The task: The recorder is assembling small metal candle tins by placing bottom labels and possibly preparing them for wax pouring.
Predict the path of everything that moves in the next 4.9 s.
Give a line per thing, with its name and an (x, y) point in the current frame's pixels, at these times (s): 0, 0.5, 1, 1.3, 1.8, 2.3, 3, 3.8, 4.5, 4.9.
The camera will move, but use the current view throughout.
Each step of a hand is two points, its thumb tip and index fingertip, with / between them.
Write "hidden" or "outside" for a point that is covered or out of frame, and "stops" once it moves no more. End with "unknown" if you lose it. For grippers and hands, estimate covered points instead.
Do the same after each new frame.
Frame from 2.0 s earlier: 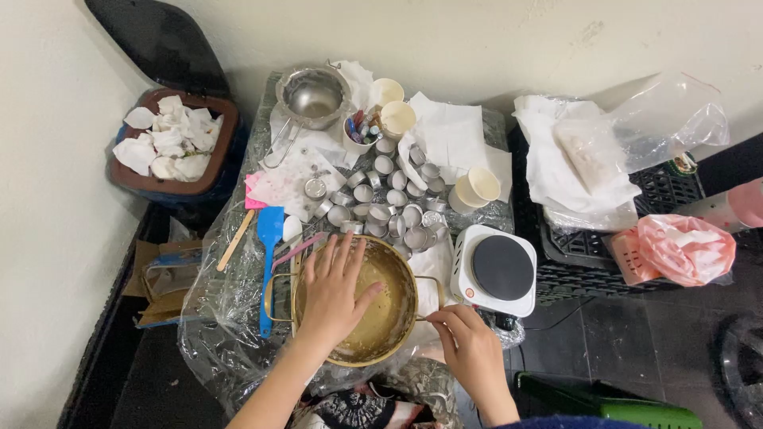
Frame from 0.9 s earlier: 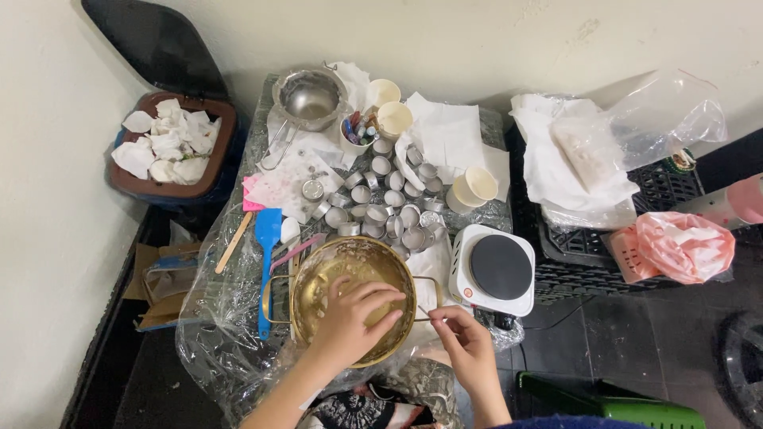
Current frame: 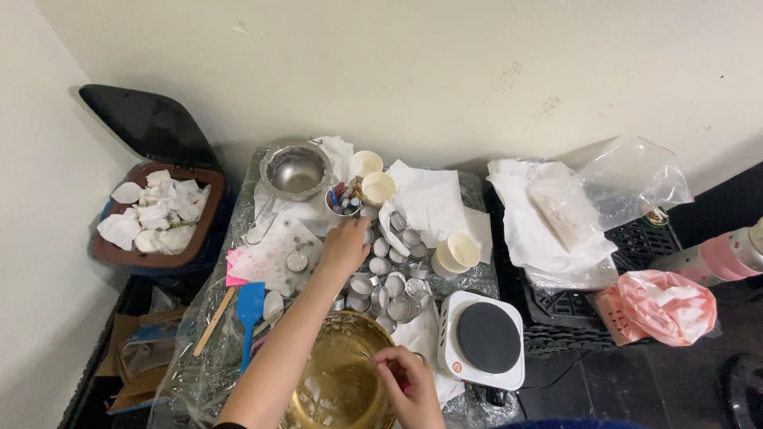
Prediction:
small silver tealight tin: hidden (349, 260) (350, 355) (344, 354) (334, 341) (324, 335) (323, 339) (323, 348) (324, 349) (316, 346)
small silver tealight tin: hidden (362, 267) (397, 358) (370, 375) (337, 382) (334, 376) (342, 382) (343, 384) (343, 396) (339, 409)
thin wick-like pin: (367, 356) (401, 330) hidden hidden hidden (348, 394) hidden hidden hidden hidden
left hand: (368, 246)/(366, 225) (356, 275)/(359, 254) (337, 360)/(356, 336) (326, 351)/(359, 336) (320, 339)/(352, 332) (319, 331)/(345, 328) (307, 339)/(342, 328) (303, 353)/(329, 326) (299, 346)/(342, 326) (298, 344)/(339, 331)
right hand: (380, 367)/(379, 361) (394, 351)/(393, 335) (400, 371)/(398, 336) (359, 392)/(384, 360) (332, 411)/(350, 373) (361, 404)/(363, 398) (353, 406)/(353, 395) (348, 416)/(360, 368) (360, 421)/(380, 384) (366, 416)/(369, 405)

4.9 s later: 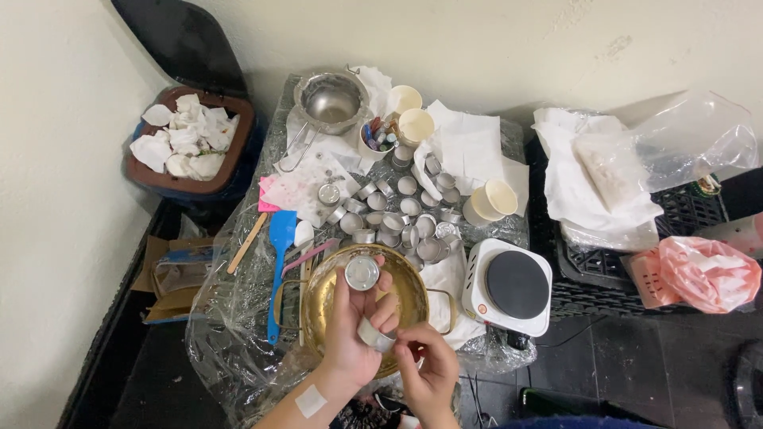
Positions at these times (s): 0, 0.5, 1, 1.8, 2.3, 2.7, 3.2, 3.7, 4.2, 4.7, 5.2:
small silver tealight tin: (361, 273) (362, 275) (363, 276) (360, 276) (365, 276) (362, 267) (352, 215) stops
small silver tealight tin: (376, 336) (384, 324) (381, 321) (381, 321) (387, 323) (425, 302) (411, 307) (404, 311) (401, 321) stops
left hand: (340, 271)/(381, 263) (340, 275)/(380, 263) (341, 283)/(371, 261) (339, 285)/(368, 259) (344, 283)/(372, 259) (370, 281)/(356, 255) (355, 228)/(345, 194) (390, 279)/(395, 250) (407, 334)/(407, 313) stops
right hand: (398, 347)/(402, 336) (400, 337)/(401, 330) (407, 333)/(409, 324) (407, 338)/(412, 333) (394, 337)/(401, 329) (434, 321)/(434, 313) (421, 323)/(419, 317) (419, 326)/(415, 320) (430, 332)/(430, 323) (420, 341)/(418, 335) (426, 335)/(424, 329)

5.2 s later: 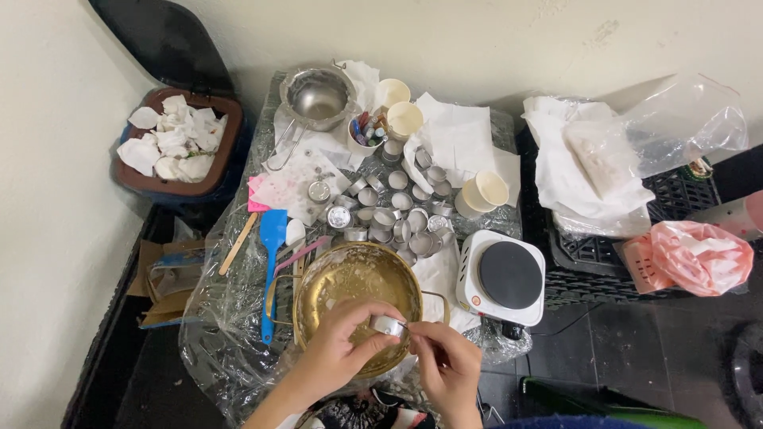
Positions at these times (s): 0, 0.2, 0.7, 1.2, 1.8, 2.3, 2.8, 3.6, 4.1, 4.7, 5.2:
left hand: (396, 340)/(395, 318) (394, 340)/(393, 319) (392, 340)/(392, 318) (397, 344)/(395, 321) (391, 340)/(393, 320) (373, 333)/(388, 315) (372, 318)/(393, 306) (377, 325)/(393, 311) stops
right hand: (417, 334)/(415, 328) (415, 343)/(410, 334) (410, 346)/(407, 339) (416, 347)/(413, 340) (423, 347)/(419, 340) (425, 347)/(424, 341) (421, 354)/(419, 346) (419, 356)/(415, 348) stops

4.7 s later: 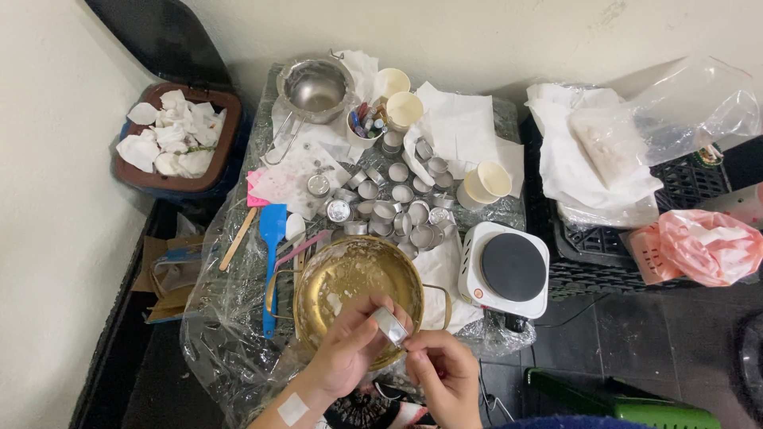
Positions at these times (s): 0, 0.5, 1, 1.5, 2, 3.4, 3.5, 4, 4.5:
small silver tealight tin: (390, 325) (391, 323) (391, 323) (392, 322) (398, 321) (375, 307) (375, 311) (361, 290) (343, 277)
thin wick-like pin: hidden hidden hidden hidden hidden (393, 327) (393, 326) (405, 317) (421, 315)
left hand: (372, 324)/(388, 308) (371, 321)/(385, 305) (372, 324)/(387, 305) (373, 325)/(386, 306) (389, 335)/(379, 320) (348, 293)/(378, 288) (352, 294)/(381, 295) (349, 289)/(363, 281) (347, 277)/(350, 272)
right hand: (413, 355)/(409, 346) (417, 352)/(415, 345) (415, 349)/(413, 341) (418, 341)/(419, 333) (405, 347)/(406, 339) (404, 337)/(400, 330) (404, 335)/(400, 329) (414, 328)/(411, 318) (435, 323)/(434, 318)

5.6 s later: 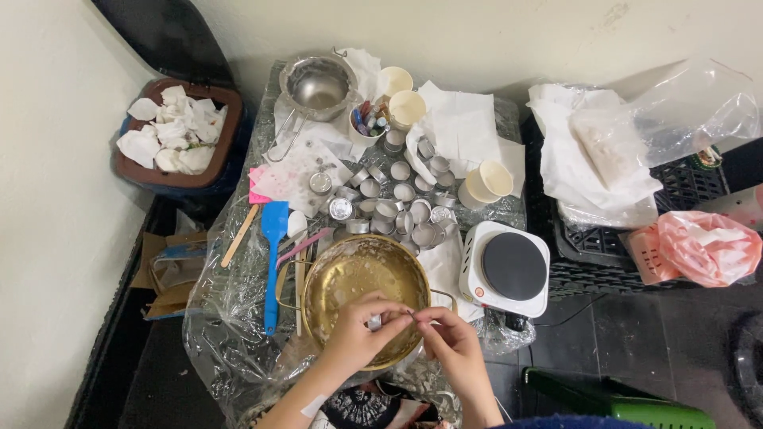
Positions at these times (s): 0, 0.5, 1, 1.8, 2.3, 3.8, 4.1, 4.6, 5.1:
small silver tealight tin: (373, 321) (354, 310) (355, 309) (384, 321) (389, 328) (393, 338) (391, 333) (376, 317) (373, 311)
thin wick-like pin: (411, 315) (404, 317) (405, 317) (406, 332) hidden hidden (414, 332) hidden hidden
left hand: (409, 328)/(409, 314) (384, 301)/(385, 302) (371, 309)/(372, 288) (388, 332)/(392, 312) (382, 330)/(389, 314) (397, 348)/(393, 329) (394, 344)/(390, 326) (364, 318)/(374, 302) (352, 298)/(376, 294)
right hand: (421, 327)/(416, 318) (414, 329)/(411, 321) (414, 328)/(412, 321) (413, 348)/(412, 332) (415, 348)/(409, 335) (418, 352)/(413, 340) (426, 341)/(426, 331) (412, 320)/(402, 296) (414, 324)/(400, 290)

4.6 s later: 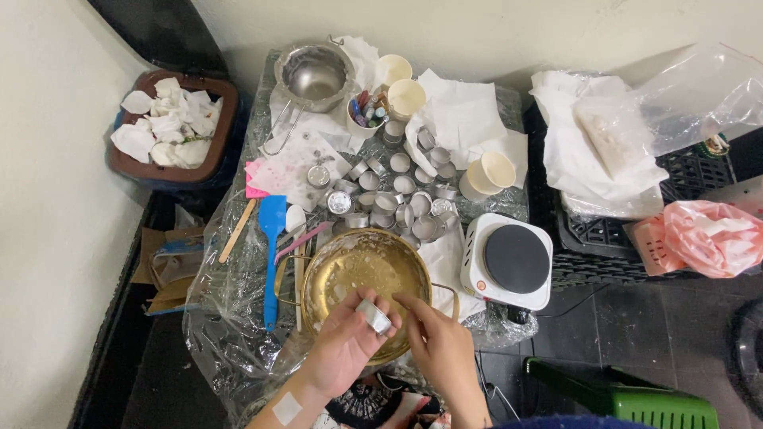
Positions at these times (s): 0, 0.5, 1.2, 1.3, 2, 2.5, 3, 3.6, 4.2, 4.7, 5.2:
small silver tealight tin: (373, 316) (370, 309) (377, 304) (369, 294) (360, 206) hidden hidden hidden hidden hidden hidden
thin wick-like pin: hidden hidden (405, 314) (405, 306) (415, 246) (385, 254) (376, 271) (363, 297) stops
left hand: (361, 317)/(371, 301) (348, 296)/(373, 292) (357, 296)/(370, 287) (373, 300)/(371, 289) (368, 215)/(359, 205) (374, 261)/(373, 248) (361, 267)/(362, 252) (292, 370)/(384, 319) (324, 248)/(393, 251) (336, 281)/(398, 254) (426, 350)/(388, 373)
right hand: (410, 318)/(400, 294) (412, 321)/(397, 287) (408, 321)/(410, 319) (410, 313)/(413, 308) (417, 255)/(417, 251) (395, 267)/(395, 255) (387, 281)/(387, 269) (357, 391)/(375, 376) (349, 379)/(333, 327) (387, 360)/(398, 281) (419, 281)/(396, 324)

